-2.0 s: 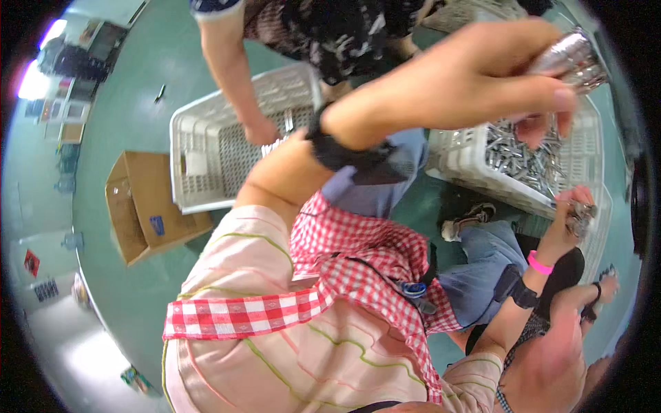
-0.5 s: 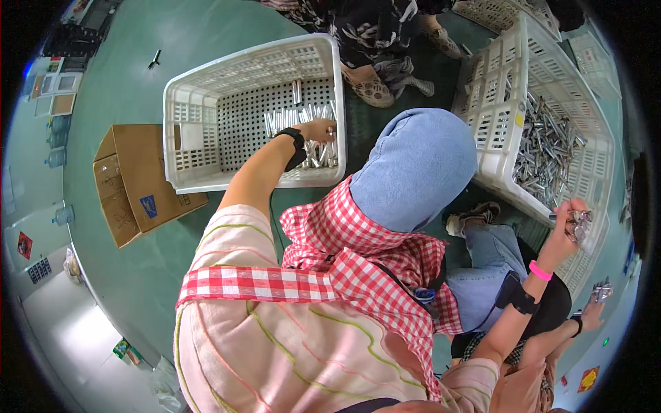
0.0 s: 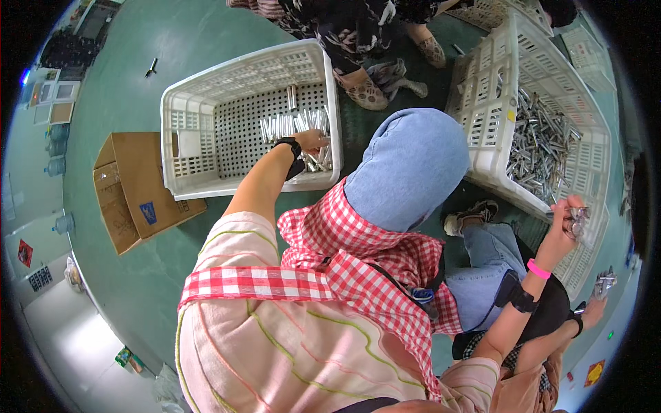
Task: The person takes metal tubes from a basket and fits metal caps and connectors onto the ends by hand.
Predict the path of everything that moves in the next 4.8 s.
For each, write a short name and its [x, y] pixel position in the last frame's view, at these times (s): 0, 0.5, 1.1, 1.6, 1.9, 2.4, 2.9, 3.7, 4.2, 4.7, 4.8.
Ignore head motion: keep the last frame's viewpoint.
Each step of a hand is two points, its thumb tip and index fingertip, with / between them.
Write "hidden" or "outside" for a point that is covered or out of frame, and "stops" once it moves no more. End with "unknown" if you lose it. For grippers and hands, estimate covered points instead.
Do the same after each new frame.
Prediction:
bunch of silver metal tubes: [575, 220] [564, 221] [573, 235] [577, 217] [585, 233] [580, 241] [591, 249] stops
silver metal tube: hidden hidden hidden hidden [573, 209] [568, 229] [572, 238] [586, 227] [582, 223] [586, 222] [588, 222]
left hand: [328, 139]/[322, 144] [304, 105]/[306, 106] [569, 229]/[581, 218] [568, 204]/[571, 197] [577, 202]/[574, 204] [582, 217]/[575, 217] [581, 229]/[579, 229] [600, 217]/[594, 216] [588, 224]/[590, 225] [587, 226]/[600, 211] [586, 229]/[601, 214]
right hand: [562, 201]/[568, 194] [548, 194]/[561, 193] [563, 221]/[578, 204] [568, 215]/[576, 200] [580, 218]/[577, 207] [575, 222]/[578, 212] [586, 236]/[586, 233] [580, 230]/[571, 237] [579, 229]/[572, 220] [576, 229]/[576, 222] [577, 229]/[577, 222]

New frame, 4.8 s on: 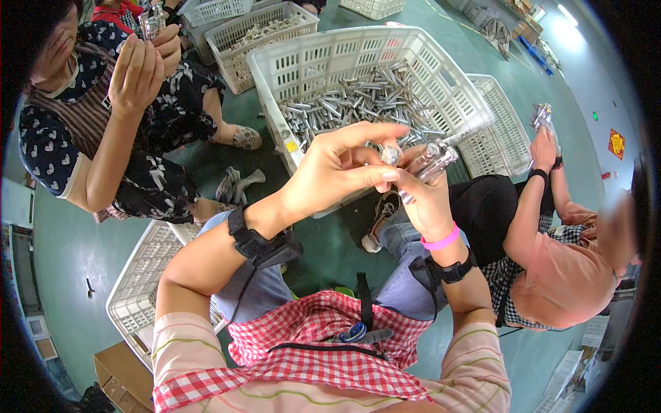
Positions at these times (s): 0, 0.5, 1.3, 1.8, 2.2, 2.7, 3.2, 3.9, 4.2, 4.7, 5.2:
bunch of silver metal tubes: [431, 165] [447, 160] [432, 163] [431, 164] [433, 163] [434, 163] [430, 168] [435, 158] [432, 175] [423, 184] [433, 181]
silver metal tube: [389, 158] [383, 163] [393, 174] [396, 173] [397, 169] [399, 169] [394, 168] [403, 185] [385, 151] [383, 162] [374, 155]
left hand: [390, 168]/[401, 130] [386, 157]/[398, 139] [395, 186]/[412, 160] [394, 177]/[411, 161] [395, 177]/[410, 158] [394, 172]/[411, 157] [393, 176]/[394, 161] [399, 171]/[394, 151] [391, 166]/[379, 134] [392, 173]/[405, 154] [385, 161]/[399, 148]
right hand: [397, 171]/[397, 162] [422, 150]/[413, 154] [402, 171]/[400, 168] [409, 170]/[394, 172] [408, 167]/[393, 167] [412, 168]/[396, 166] [424, 177]/[402, 173] [412, 162]/[404, 167] [390, 179]/[396, 168] [388, 180]/[396, 171] [394, 173]/[399, 158]

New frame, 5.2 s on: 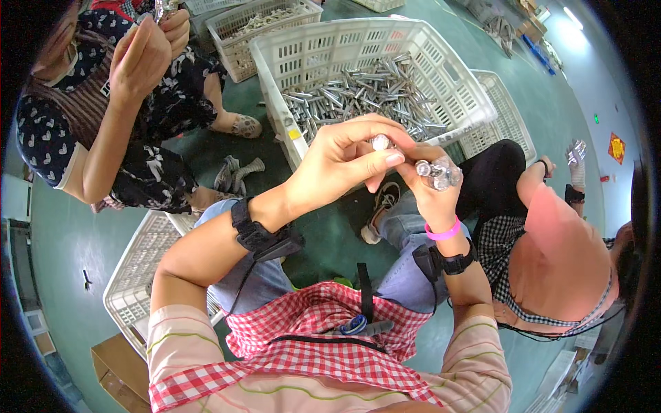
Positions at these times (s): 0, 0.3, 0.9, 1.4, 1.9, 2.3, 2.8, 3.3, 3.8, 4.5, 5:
bunch of silver metal tubes: [439, 173] [445, 171] [418, 172] [420, 176] [421, 187] [418, 186] [428, 183] [427, 184] [422, 187] [420, 169] [417, 160]
silver metal tube: [382, 145] [382, 146] [382, 173] [387, 147] [385, 158] [386, 154] [394, 154] [395, 159] [391, 160] [388, 156] [374, 129]
left hand: [394, 151]/[407, 139] [391, 153]/[403, 143] [393, 159]/[398, 162] [396, 167]/[398, 133] [397, 175]/[413, 141] [397, 170]/[410, 132] [398, 174]/[405, 128] [400, 175]/[411, 149] [396, 173]/[406, 152] [398, 155]/[405, 144] [372, 110]/[388, 114]
right hand: [400, 164]/[405, 149] [404, 161]/[410, 147] [399, 186]/[381, 184] [379, 173]/[380, 160] [381, 176]/[385, 160] [382, 174]/[388, 159] [389, 168]/[399, 156] [388, 169]/[398, 158] [386, 172]/[395, 162] [386, 177]/[387, 175] [394, 162]/[382, 154]

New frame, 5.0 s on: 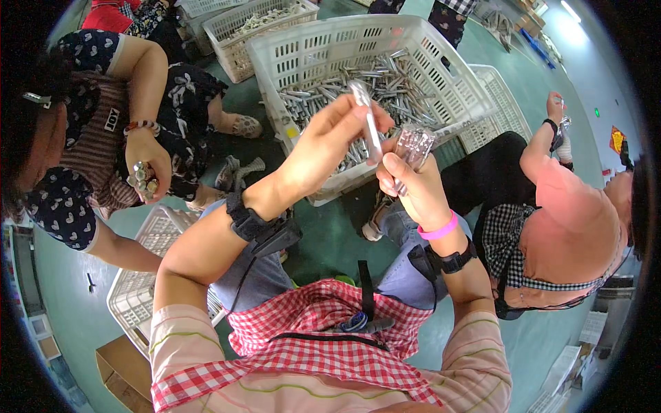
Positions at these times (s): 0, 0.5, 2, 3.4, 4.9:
bunch of silver metal tubes: [411, 152] [407, 159] [426, 177] [425, 162] [458, 141]
silver metal tube: [367, 122] [360, 129] [357, 146] [362, 136] hidden
silver metal tube: hidden [382, 141] [386, 160] [390, 155] hidden
left hand: [363, 103]/[380, 107] [386, 155]/[381, 144] [386, 174]/[393, 152] [383, 148]/[396, 143] [129, 184]/[120, 153]
right hand: [388, 154]/[377, 147] [377, 164]/[369, 147] [381, 174]/[382, 160] [385, 166]/[381, 163] [417, 129]/[414, 116]

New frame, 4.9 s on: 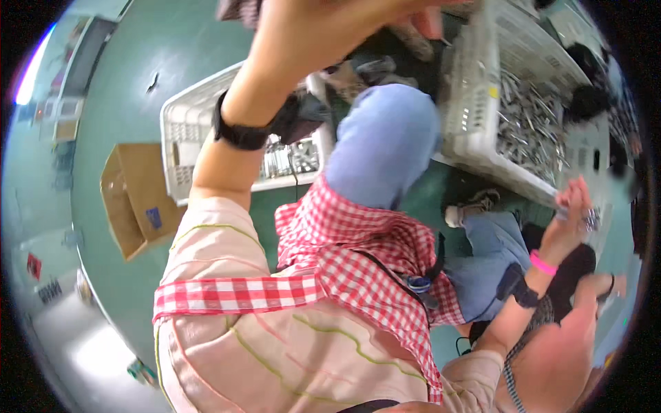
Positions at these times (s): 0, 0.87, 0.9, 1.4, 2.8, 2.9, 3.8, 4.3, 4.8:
bunch of silver metal tubes: [586, 219] [572, 192] [571, 192] [569, 201] [569, 221] [579, 224] [568, 210] [567, 208] [571, 202]
silver metal tube: hidden hidden hidden hidden [550, 208] [558, 211] [562, 179] stops
left hand: outside [272, 166]/[279, 166] [272, 167]/[280, 166] [289, 116]/[287, 123] [559, 207]/[557, 208] [562, 206]/[562, 208] [574, 160]/[566, 159] stops
right hand: [573, 183]/[575, 172] [559, 167]/[558, 157] [559, 167]/[557, 157] [550, 177]/[550, 168] [572, 211]/[553, 206] [579, 212]/[559, 208] [557, 189]/[560, 188] [555, 189]/[559, 185] [562, 189]/[550, 188]

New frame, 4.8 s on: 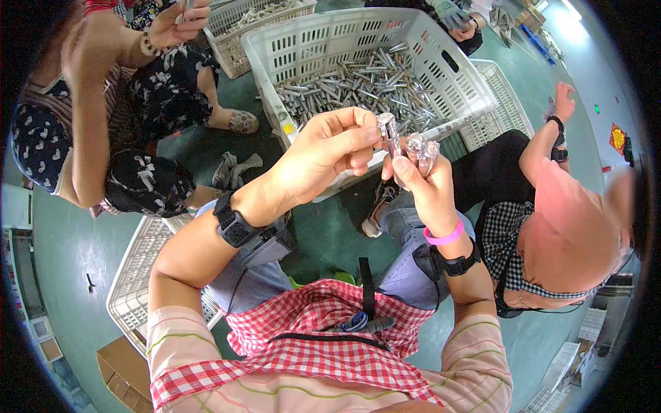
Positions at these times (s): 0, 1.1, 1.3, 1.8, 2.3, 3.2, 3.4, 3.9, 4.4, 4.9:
bunch of silver metal tubes: [422, 154] [420, 144] [419, 141] [433, 143] [423, 154] [467, 118] [465, 115] [460, 124] [452, 123] [448, 123]
silver metal tube: [393, 145] [395, 151] [396, 148] [403, 138] [397, 142] [447, 127] [443, 126] [436, 137] [429, 137] [426, 138]
left hand: [376, 127]/[377, 131] [373, 118]/[376, 122] [371, 116]/[375, 119] [378, 116]/[384, 112] [381, 128]/[382, 128] [396, 232]/[393, 228] [386, 198]/[389, 196] [375, 202]/[372, 201] [373, 195]/[379, 191] [383, 183]/[351, 183]
right hand: [398, 156]/[392, 163] [409, 146]/[383, 145] [411, 143]/[382, 142] [411, 144]/[392, 141] [391, 155]/[394, 148] [462, 111]/[437, 116] [457, 108]/[428, 117] [447, 117]/[419, 129] [440, 117]/[413, 131] [438, 118]/[411, 133]

